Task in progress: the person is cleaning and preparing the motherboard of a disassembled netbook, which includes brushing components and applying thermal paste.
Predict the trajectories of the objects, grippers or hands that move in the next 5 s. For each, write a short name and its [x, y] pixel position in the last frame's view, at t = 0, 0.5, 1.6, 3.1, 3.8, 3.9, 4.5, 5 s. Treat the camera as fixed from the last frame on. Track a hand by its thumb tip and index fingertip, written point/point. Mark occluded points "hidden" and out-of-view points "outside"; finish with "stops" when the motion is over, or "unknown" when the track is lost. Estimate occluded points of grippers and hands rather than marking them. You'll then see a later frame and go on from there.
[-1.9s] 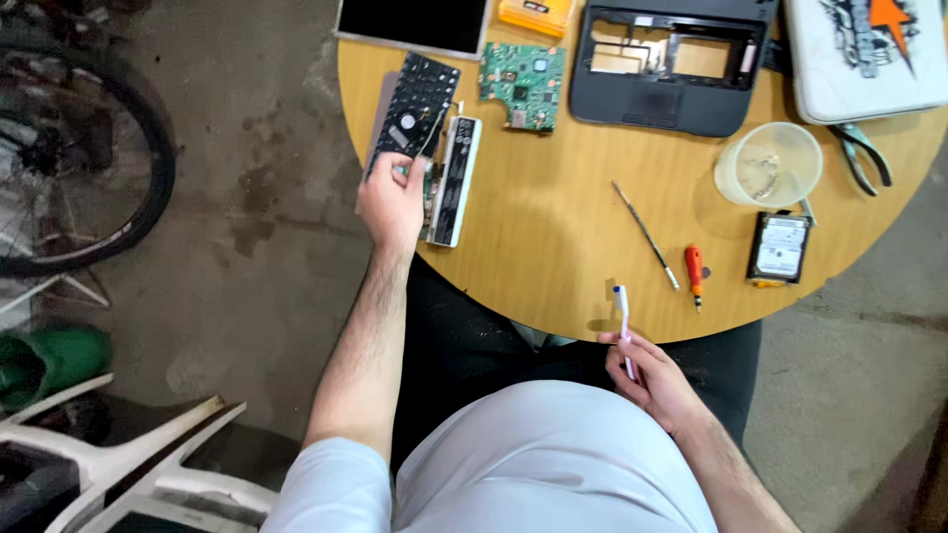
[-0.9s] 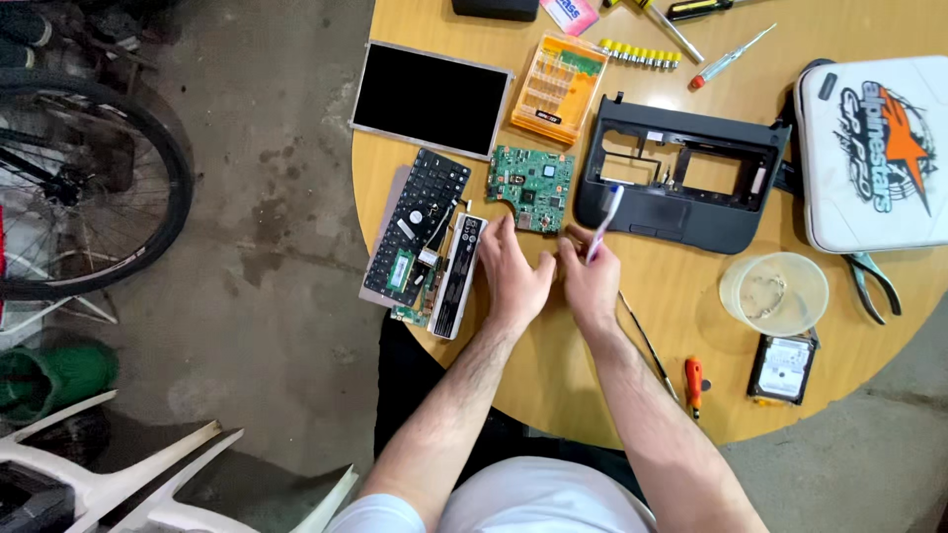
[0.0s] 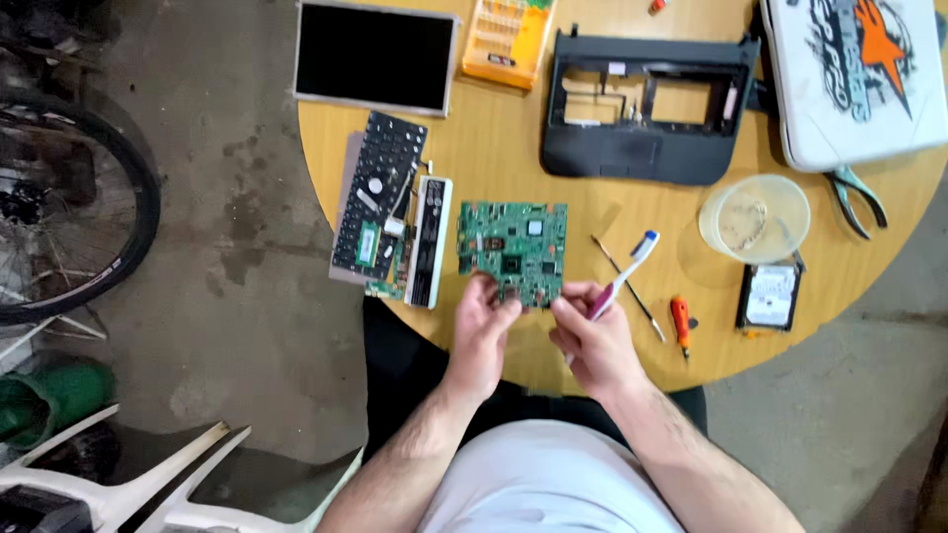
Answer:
green motherboard: [514, 250] [571, 407] [602, 482] [549, 471] [546, 503] [548, 519] [558, 528] [572, 505]
white and pink toothbrush: [612, 290] [681, 398] [701, 413] [624, 335] stops
long thin black paintbrush: [628, 287] [628, 287] [628, 287] [624, 277] [662, 364] [691, 459] outside outside
left hand: [524, 300]/[510, 272] [556, 464]/[563, 426] [563, 486]/[580, 459] [550, 454]/[540, 426] [548, 482]/[536, 455] [550, 494]/[537, 466] [554, 506]/[545, 470] [575, 488]/[565, 445]
right hand: [554, 304]/[562, 292] [638, 401]/[627, 387] [634, 430]/[634, 423] [630, 299]/[641, 285] [666, 342]/[679, 316] [712, 431]/[722, 416] outside outside

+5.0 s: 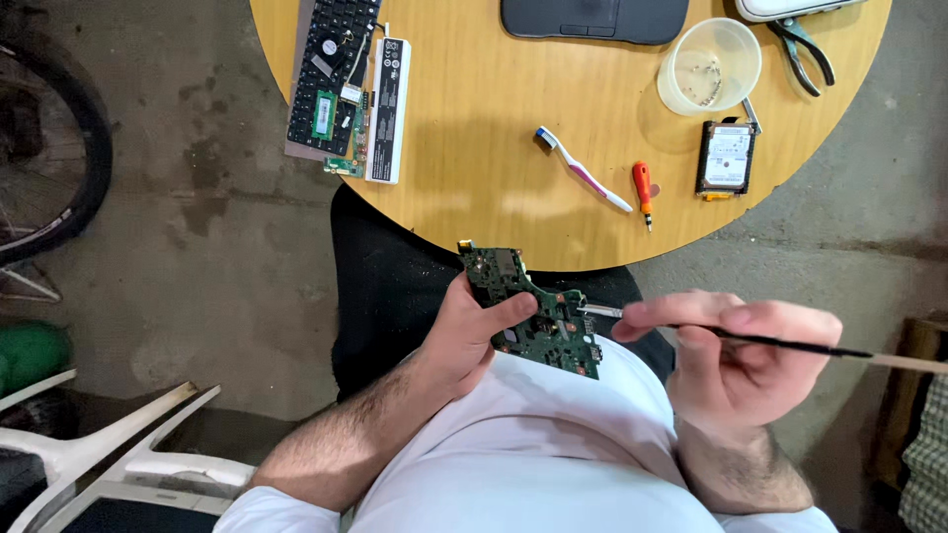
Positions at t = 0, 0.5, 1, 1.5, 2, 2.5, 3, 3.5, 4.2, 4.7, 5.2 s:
green motherboard: [530, 314] [542, 302] [533, 300] [535, 294] [533, 295] [532, 296] [528, 295] [532, 297] [529, 295] [525, 291] [523, 290]
long thin black paintbrush: [763, 341] [758, 389] [773, 391] [776, 339] [787, 341] [793, 333] [781, 332] [793, 329] [774, 374] [781, 385] [780, 363]
left hand: [534, 299]/[525, 273] [545, 291]/[533, 260] [536, 288]/[523, 256] [535, 282]/[525, 253] [532, 285]/[524, 259] [533, 284]/[523, 258] [541, 282]/[525, 242] [533, 284]/[525, 262] [531, 284]/[519, 259] [536, 287]/[510, 246] [544, 276]/[501, 241]
right hand: [699, 322]/[746, 333] [661, 321]/[684, 348] [681, 323]/[711, 345] [677, 299]/[723, 313] [686, 297]/[727, 314] [679, 298]/[714, 305] [677, 313]/[687, 306] [666, 304]/[711, 302] [654, 311]/[673, 339] [657, 300]/[684, 327] [653, 304]/[691, 327]

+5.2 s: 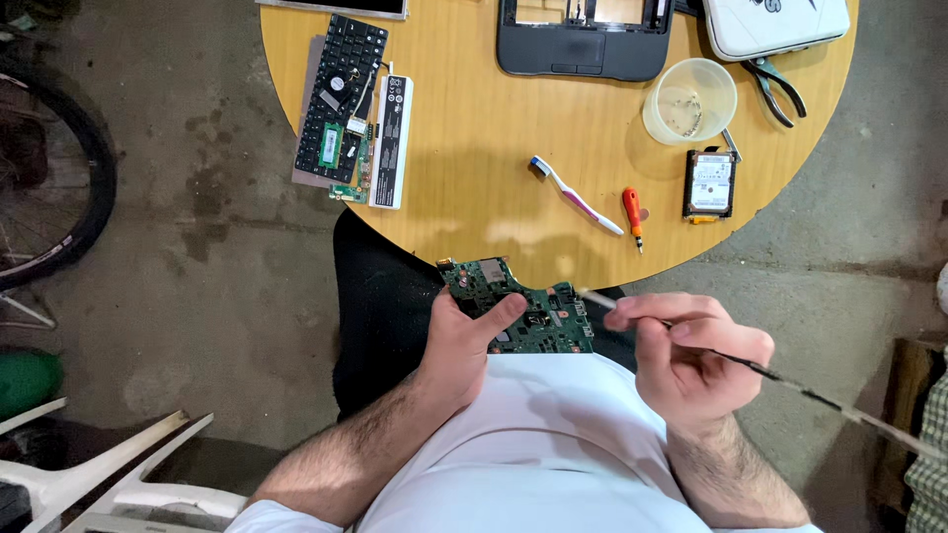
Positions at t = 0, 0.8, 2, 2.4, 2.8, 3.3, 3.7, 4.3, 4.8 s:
long thin black paintbrush: [758, 369] [760, 345] [738, 294] [681, 267] [737, 281] [731, 284] [662, 263] [749, 325] [749, 373]
left hand: [540, 296]/[498, 263] [521, 301]/[505, 280] [535, 308]/[511, 272] [534, 307]/[509, 275] [544, 302]/[500, 264] [537, 305]/[499, 267] [532, 310]/[502, 273] [534, 301]/[501, 273] [518, 302]/[502, 287]
right hand: [643, 318]/[679, 339] [649, 311]/[699, 323] [651, 290]/[683, 296] [663, 272]/[679, 262] [666, 284]/[695, 282] [656, 288]/[684, 288] [653, 272]/[663, 262] [657, 307]/[692, 317] [665, 320]/[707, 353]

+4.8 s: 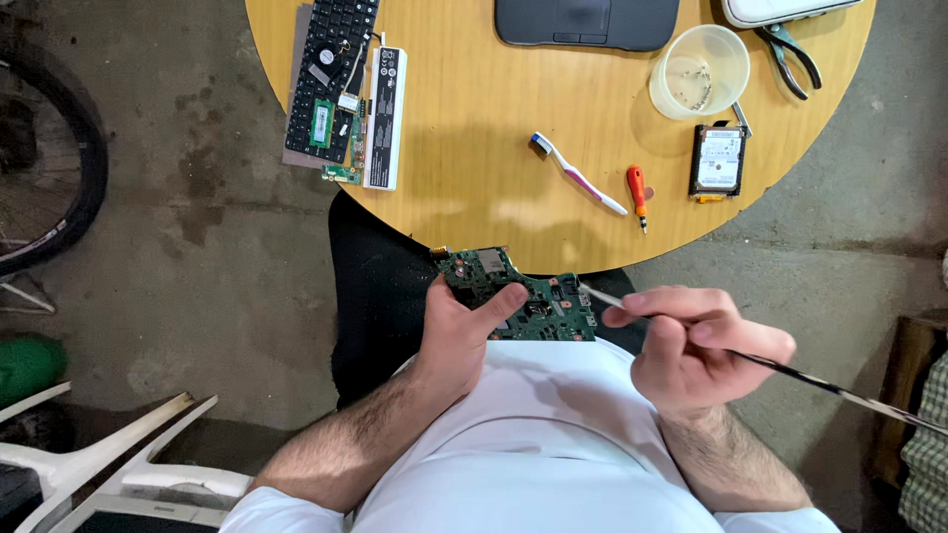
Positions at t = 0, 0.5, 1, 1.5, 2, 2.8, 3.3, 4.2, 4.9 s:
long thin black paintbrush: [761, 361] [770, 350] [770, 357] [766, 334] [671, 253] [763, 352] [761, 338] [769, 300] [747, 364]
left hand: [519, 287]/[502, 271] [526, 292]/[496, 259] [530, 292]/[484, 254] [535, 291]/[487, 253] [528, 294]/[501, 261] [533, 293]/[480, 250] [523, 293]/[499, 255] [509, 286]/[482, 292] [515, 292]/[487, 281]
right hand: [673, 305]/[717, 340] [659, 314]/[702, 329] [651, 313]/[693, 331] [669, 304]/[705, 317] [655, 257]/[666, 250] [662, 308]/[698, 329] [663, 294]/[691, 313] [703, 288]/[722, 289] [638, 324]/[663, 333]

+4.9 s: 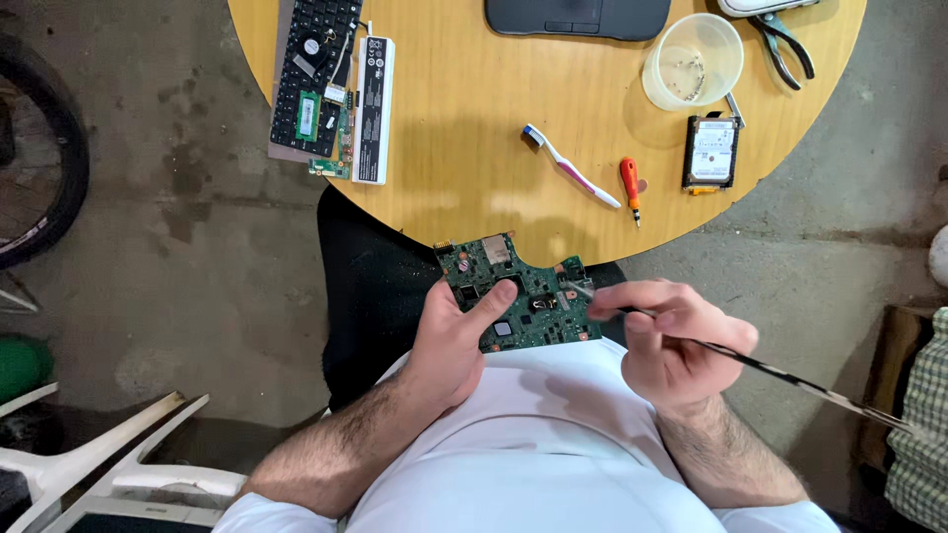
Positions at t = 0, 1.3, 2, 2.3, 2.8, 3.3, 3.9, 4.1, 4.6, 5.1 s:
green motherboard: [517, 296] [514, 258] [495, 257] [508, 263] [505, 265] [517, 272] [509, 270] [511, 272] [502, 263] [506, 265]
long thin black paintbrush: [744, 360] [605, 229] [615, 258] [710, 289] [705, 305] [692, 312] [696, 317] [683, 302] [677, 290] [679, 338]
left hand: [509, 288]/[480, 276] [478, 286]/[506, 248] [490, 268]/[522, 242] [538, 299]/[538, 260] [543, 291]/[538, 258] [538, 302]/[529, 258] [536, 295]/[526, 251] [539, 297]/[529, 254] [542, 291]/[528, 255] [552, 273]/[497, 248]
right hand: [634, 320]/[659, 329] [584, 246]/[567, 253] [588, 268]/[587, 251] [608, 290]/[640, 289] [595, 300]/[625, 302] [580, 292]/[605, 308] [578, 292]/[608, 325] [577, 285]/[599, 320] [587, 275]/[610, 291] [572, 303]/[604, 311]

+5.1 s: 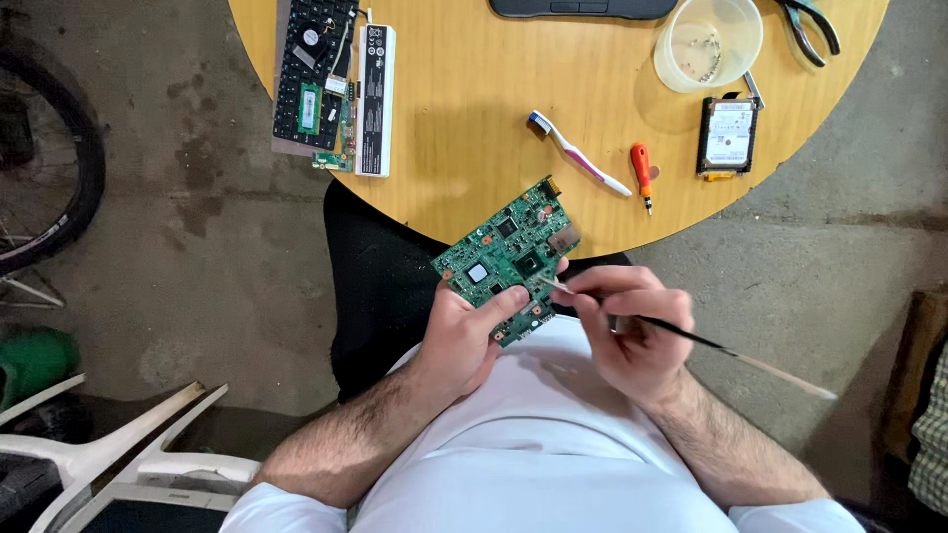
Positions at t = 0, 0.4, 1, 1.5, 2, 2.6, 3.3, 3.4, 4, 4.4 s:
green motherboard: [508, 259] [503, 257] [502, 256] [504, 257] [500, 254] [518, 259] [516, 269] [516, 271] [521, 275] [531, 264]
long thin black paintbrush: [686, 335] [694, 318] [676, 348] [644, 363] [670, 348] [667, 343] [672, 225] [675, 221] [657, 221] [670, 216]
left hand: [553, 268]/[500, 241] [542, 267]/[495, 243] [500, 250]/[519, 241] [519, 257]/[527, 239] [529, 259]/[498, 246] [518, 289]/[525, 242] [528, 265]/[521, 240] [524, 267]/[519, 243] [477, 263]/[492, 223] [490, 402]/[413, 255]
right hand: [575, 298]/[607, 307] [587, 282]/[614, 296] [568, 312]/[597, 323] [538, 325]/[566, 338] [571, 308]/[604, 323] [564, 307]/[593, 320] [593, 251]/[584, 263] [587, 250]/[584, 267] [591, 248]/[583, 265] [599, 242]/[589, 258]

